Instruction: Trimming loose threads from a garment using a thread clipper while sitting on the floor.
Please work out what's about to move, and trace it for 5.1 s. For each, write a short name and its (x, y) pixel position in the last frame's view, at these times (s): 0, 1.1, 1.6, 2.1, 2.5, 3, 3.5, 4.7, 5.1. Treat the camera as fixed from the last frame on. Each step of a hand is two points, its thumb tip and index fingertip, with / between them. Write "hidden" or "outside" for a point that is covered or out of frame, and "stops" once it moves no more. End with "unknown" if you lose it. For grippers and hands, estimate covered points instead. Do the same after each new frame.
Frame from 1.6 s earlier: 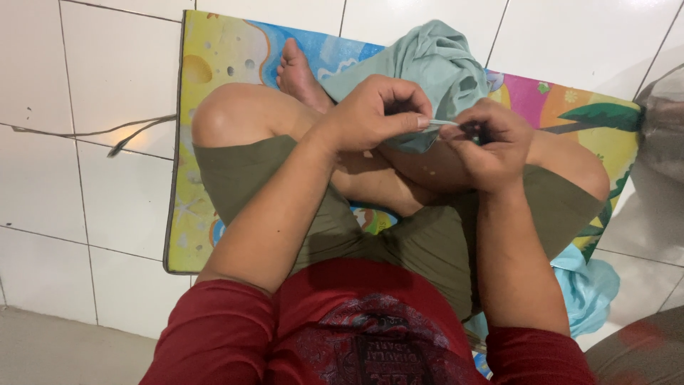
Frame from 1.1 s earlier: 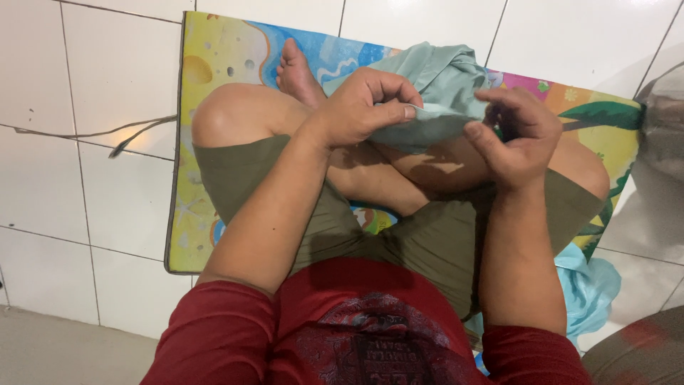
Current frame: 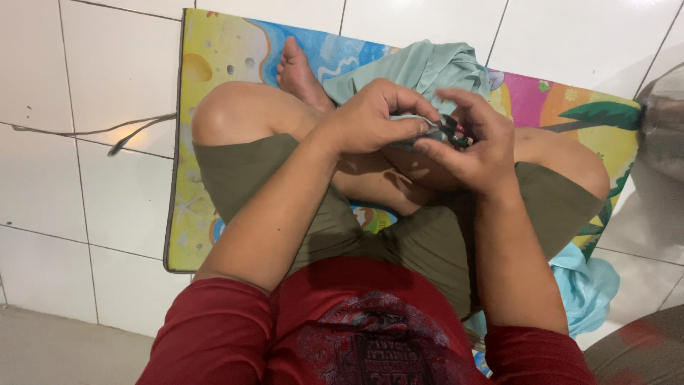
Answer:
pale green satin garment: (430, 75) (433, 100) (278, 175) (332, 154) (315, 119) (369, 165) (370, 157) (367, 156) (363, 159)
black thread clipper: (454, 130) hidden hidden (568, 179) (534, 116) (549, 97) (571, 90) (539, 103) (589, 99)
left hand: (423, 129)/(440, 125) (309, 79)/(307, 65) (85, 125)/(73, 98) (114, 130)/(92, 105) (462, 137)/(469, 112) (443, 122)/(448, 113) (452, 106)/(468, 94) (443, 112)/(457, 96) (409, 133)/(417, 122)
right hand: (414, 141)/(437, 94) outside/(681, 122) (496, 270)/(522, 265) (539, 199)/(547, 184) (496, 131)/(513, 114) (505, 105)/(538, 96) (529, 84)/(556, 74) (492, 98)/(509, 98) (539, 107)/(569, 99)

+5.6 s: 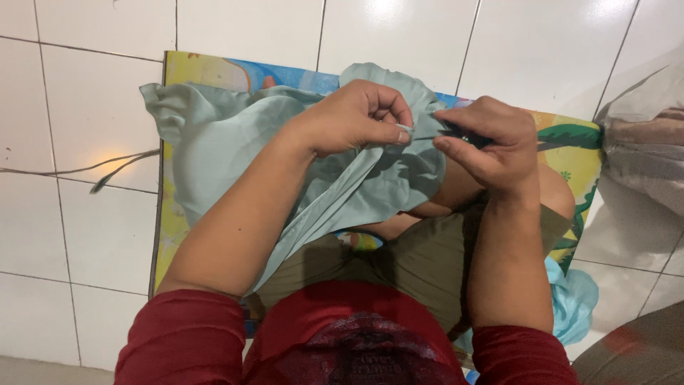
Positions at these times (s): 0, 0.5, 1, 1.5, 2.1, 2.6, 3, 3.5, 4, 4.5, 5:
pale green satin garment: (337, 171) (336, 174) (334, 175) (334, 176) (331, 173) (330, 173) (328, 174) (323, 175) (322, 183) stops
black thread clipper: (462, 133) (441, 138) (447, 137) (514, 112) (454, 138) (449, 136) (456, 134) (483, 131) (496, 123) (511, 126) (495, 146)
left hand: (402, 142)/(406, 132) (412, 143)/(414, 132) (410, 143)/(414, 132) (408, 151)/(412, 144) (409, 129)/(420, 114) (412, 127)/(434, 99) (408, 148)/(433, 105) (393, 186)/(401, 177) (394, 189)/(388, 173) (393, 178)/(403, 176) (381, 183)/(398, 180)
right hand: (432, 139)/(438, 111) (416, 138)/(425, 124) (417, 142)/(421, 143) (482, 111)/(486, 109) (423, 153)/(422, 126) (416, 159)/(421, 122) (427, 147)/(436, 139) (444, 127)/(458, 133) (456, 133)/(467, 128) (471, 134)/(481, 125) (465, 165)/(464, 134)

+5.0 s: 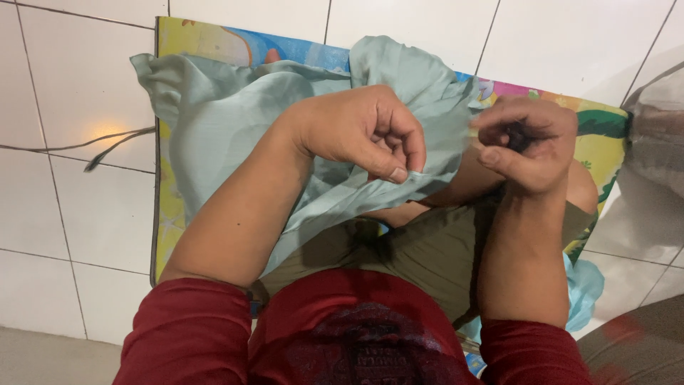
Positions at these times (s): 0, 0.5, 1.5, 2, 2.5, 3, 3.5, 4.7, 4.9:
black thread clipper: (517, 137) (455, 172) (432, 162) (437, 165) (434, 162) stops
left hand: (394, 177)/(412, 173) (394, 168)/(407, 167) (392, 163)/(405, 160) (390, 163)/(407, 161) (390, 161)/(405, 158) stops
right hand: (483, 157)/(483, 123) (432, 175)/(446, 157) (420, 162)/(427, 149) (419, 168)/(433, 149) (420, 162)/(431, 146) (420, 157)/(431, 147) (419, 160)/(429, 145) stops

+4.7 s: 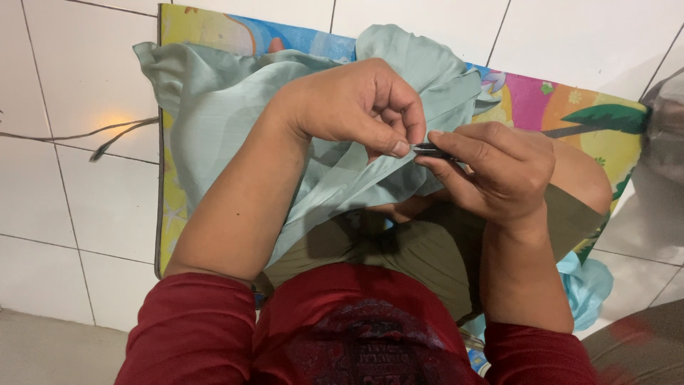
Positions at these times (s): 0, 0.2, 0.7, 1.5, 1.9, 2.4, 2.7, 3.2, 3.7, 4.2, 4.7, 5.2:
pale green satin garment: (331, 156) (331, 156) (331, 155) (330, 154) (331, 155) (342, 156) (390, 115) (385, 89) (379, 136) (390, 136) (387, 134) (385, 135)
black thread clipper: (440, 153) (441, 152) (440, 148) (446, 150) (455, 137) (505, 96) (650, 79) (623, 98) (530, 97) (527, 92) (501, 115) (488, 121)
left hand: (397, 152)/(413, 147) (396, 153)/(413, 148) (395, 147)/(414, 145) (385, 143)/(419, 144) (387, 139)/(426, 115) (402, 121)/(445, 71) (332, 125)/(364, 117) (243, 25)/outside (441, 112)/(449, 102) (431, 115)/(448, 109) stops
right hand: (423, 153)/(436, 137) (421, 153)/(433, 139) (423, 149)/(431, 132) (429, 154)/(438, 135) (419, 164)/(425, 125) (469, 107)/(472, 108) (610, 52)/(602, 71) (577, 86)/(585, 89) (490, 121)/(492, 96) (490, 100)/(496, 71) (473, 119)/(490, 100) (459, 128)/(475, 105)

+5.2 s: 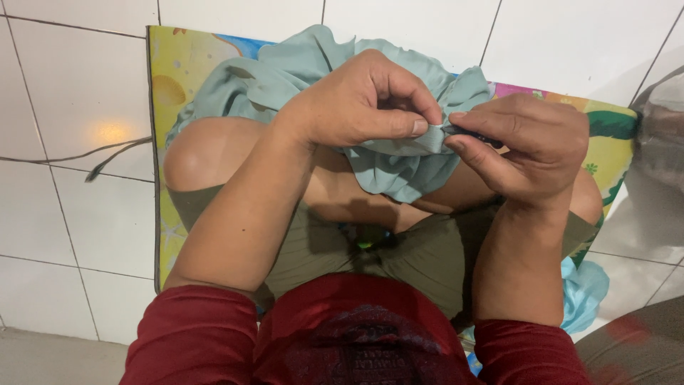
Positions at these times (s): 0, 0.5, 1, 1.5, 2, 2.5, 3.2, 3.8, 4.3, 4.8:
black thread clipper: (472, 134) (472, 134) (466, 133) (470, 135) (464, 135) (496, 131) (506, 119) (479, 138) (468, 143) (467, 143)
left hand: (418, 132)/(436, 126) (417, 132)/(435, 128) (418, 132)/(435, 129) (419, 133)/(436, 130) (418, 134)/(437, 131) (421, 132)/(438, 129) (410, 137)/(423, 133) (414, 140)/(431, 134) stops
right hand: (446, 140)/(459, 119) (446, 142)/(462, 119) (443, 141)/(456, 122) (446, 143)/(463, 123) (442, 140)/(457, 125) (442, 152)/(464, 101) (480, 137)/(490, 93) (448, 150)/(466, 120) (441, 155)/(458, 128) (437, 153)/(455, 130)

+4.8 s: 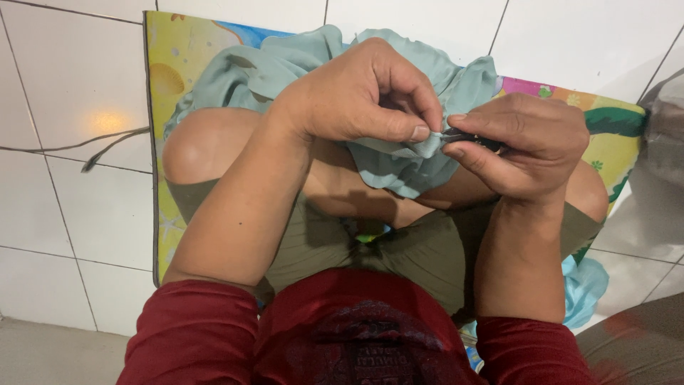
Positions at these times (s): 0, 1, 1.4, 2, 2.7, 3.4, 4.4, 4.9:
right hand: (442, 148)/(461, 125) (443, 138)/(463, 119) (445, 136)/(462, 120) (449, 142)/(473, 114) (451, 136)/(473, 111) (451, 133)/(472, 110) (448, 133)/(468, 113) (445, 135)/(465, 112)

